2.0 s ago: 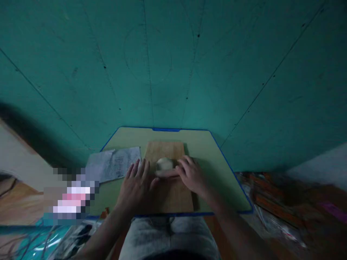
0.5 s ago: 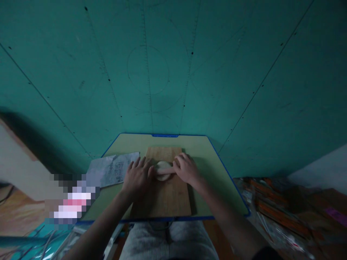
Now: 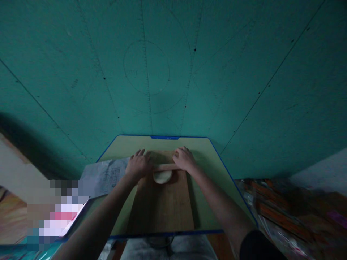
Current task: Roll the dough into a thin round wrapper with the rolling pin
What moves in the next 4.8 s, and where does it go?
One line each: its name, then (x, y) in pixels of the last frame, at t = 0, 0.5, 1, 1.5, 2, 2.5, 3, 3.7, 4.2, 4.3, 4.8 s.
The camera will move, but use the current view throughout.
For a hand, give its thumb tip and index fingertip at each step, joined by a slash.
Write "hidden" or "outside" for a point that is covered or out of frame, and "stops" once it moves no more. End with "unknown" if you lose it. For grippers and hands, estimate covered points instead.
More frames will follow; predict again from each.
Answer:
wooden rolling pin: (162, 168) (163, 164) (162, 167) (163, 171) (162, 180) (161, 170) (161, 187) (162, 182) (163, 177) (163, 176) (167, 174)
left hand: (150, 159)/(151, 155) (149, 151)/(149, 151) (149, 159)/(148, 154) (149, 166)/(148, 163) (151, 187)/(151, 175) (146, 177)/(151, 170) (142, 195)/(150, 188) (145, 190)/(149, 189) (148, 180)/(153, 177) (148, 180)/(153, 177) (150, 169)/(156, 165)
right hand: (175, 155)/(175, 155) (175, 150)/(175, 151) (174, 156)/(175, 155) (175, 163)/(175, 159) (177, 173)/(175, 172) (180, 167)/(176, 163) (181, 184)/(176, 180) (180, 182)/(176, 178) (181, 175)/(179, 172) (182, 177)/(179, 174) (179, 184)/(174, 174)

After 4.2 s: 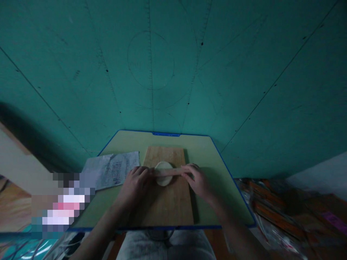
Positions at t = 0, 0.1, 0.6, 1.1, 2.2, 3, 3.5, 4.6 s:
wooden rolling pin: (164, 173) (164, 171) (168, 169) (167, 174) (172, 179) (152, 177) (159, 180) (157, 175)
left hand: (149, 175)/(154, 172) (149, 175)/(154, 172) (152, 164)/(157, 161) (170, 147)/(173, 148) (185, 155)/(183, 157) (158, 152)/(160, 146) (176, 156)/(177, 152) (142, 170)/(148, 163)
right hand: (182, 171)/(180, 168) (182, 173)/(180, 170) (180, 180)/(175, 170) (160, 206)/(155, 194) (163, 217)/(159, 204) (120, 221)/(125, 216) (140, 226)/(138, 198) (173, 196)/(162, 184)

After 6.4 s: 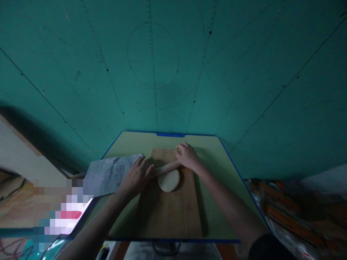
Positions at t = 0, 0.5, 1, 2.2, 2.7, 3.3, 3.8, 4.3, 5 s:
wooden rolling pin: (164, 169) (171, 182) (172, 178) (200, 173) (197, 175) (198, 173) (195, 171) (167, 160) (160, 166)
left hand: (152, 165)/(152, 160) (162, 199)/(162, 181) (162, 178)/(161, 165) (164, 169)/(165, 171) (164, 168)/(168, 170) (158, 170)/(165, 169) (155, 170)/(163, 167) (144, 166)/(151, 156) (143, 184)/(150, 178)
right hand: (176, 150)/(175, 150) (188, 173)/(185, 165) (187, 180)/(186, 165) (217, 193)/(211, 189) (214, 194)/(209, 189) (215, 192)/(210, 187) (212, 188)/(208, 184) (184, 162)/(181, 158) (180, 155)/(171, 148)

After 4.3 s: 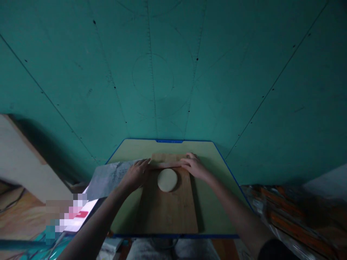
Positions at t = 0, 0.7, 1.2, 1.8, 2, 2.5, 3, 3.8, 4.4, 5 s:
wooden rolling pin: (166, 165) (160, 170) (164, 167) (176, 169) (179, 176) (176, 192) (165, 195) (159, 196) (145, 197) (143, 178)
left hand: (145, 170)/(152, 161) (144, 186)/(151, 180) (146, 173)/(149, 170) (139, 178)/(151, 171) (143, 181)/(153, 177) (159, 206)/(160, 211) (140, 202)/(143, 201) (151, 179)/(153, 171) (157, 173)/(157, 175) (164, 166)/(165, 166)
right hand: (182, 166)/(179, 162) (178, 159)/(170, 153) (183, 165)/(178, 164) (182, 187)/(175, 173) (179, 198)/(176, 179) (167, 226)/(162, 215) (191, 190)/(186, 184) (157, 243)/(155, 213) outside/(136, 228) (178, 170)/(169, 166)

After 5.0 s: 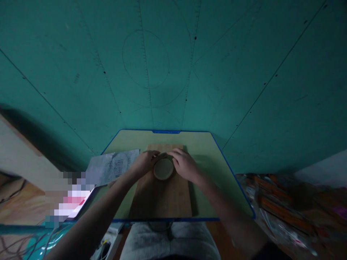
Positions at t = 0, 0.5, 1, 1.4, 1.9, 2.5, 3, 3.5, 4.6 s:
wooden rolling pin: (139, 168) (144, 164) (157, 158) (164, 157) (172, 159) (165, 157) (157, 159) (171, 158) (170, 185)
left hand: (160, 156)/(161, 156) (124, 176)/(126, 175) (137, 163)/(141, 163) (142, 158)/(148, 157) (153, 156)/(157, 153) (145, 160)/(151, 156) (141, 167)/(144, 168) (151, 162)/(158, 155) (159, 205)/(158, 205)
right hand: (174, 159)/(165, 155) (167, 155)/(160, 153) (178, 155)/(173, 154) (184, 158)/(181, 159) (191, 167)/(187, 165) (185, 158)/(181, 156) (178, 154)/(170, 148) (181, 168)/(176, 164) (183, 177)/(176, 166)

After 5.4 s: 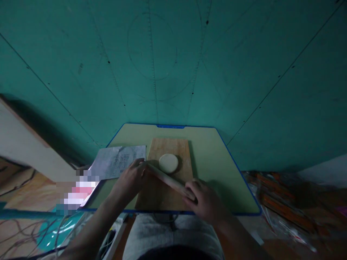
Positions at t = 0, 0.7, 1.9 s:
wooden rolling pin: (167, 179) (160, 186) (155, 189)
left hand: (145, 169)/(151, 166) (155, 167)/(156, 156) (152, 174)/(151, 164)
right hand: (186, 196)/(186, 192) (190, 169)/(184, 162) (184, 150)/(185, 158)

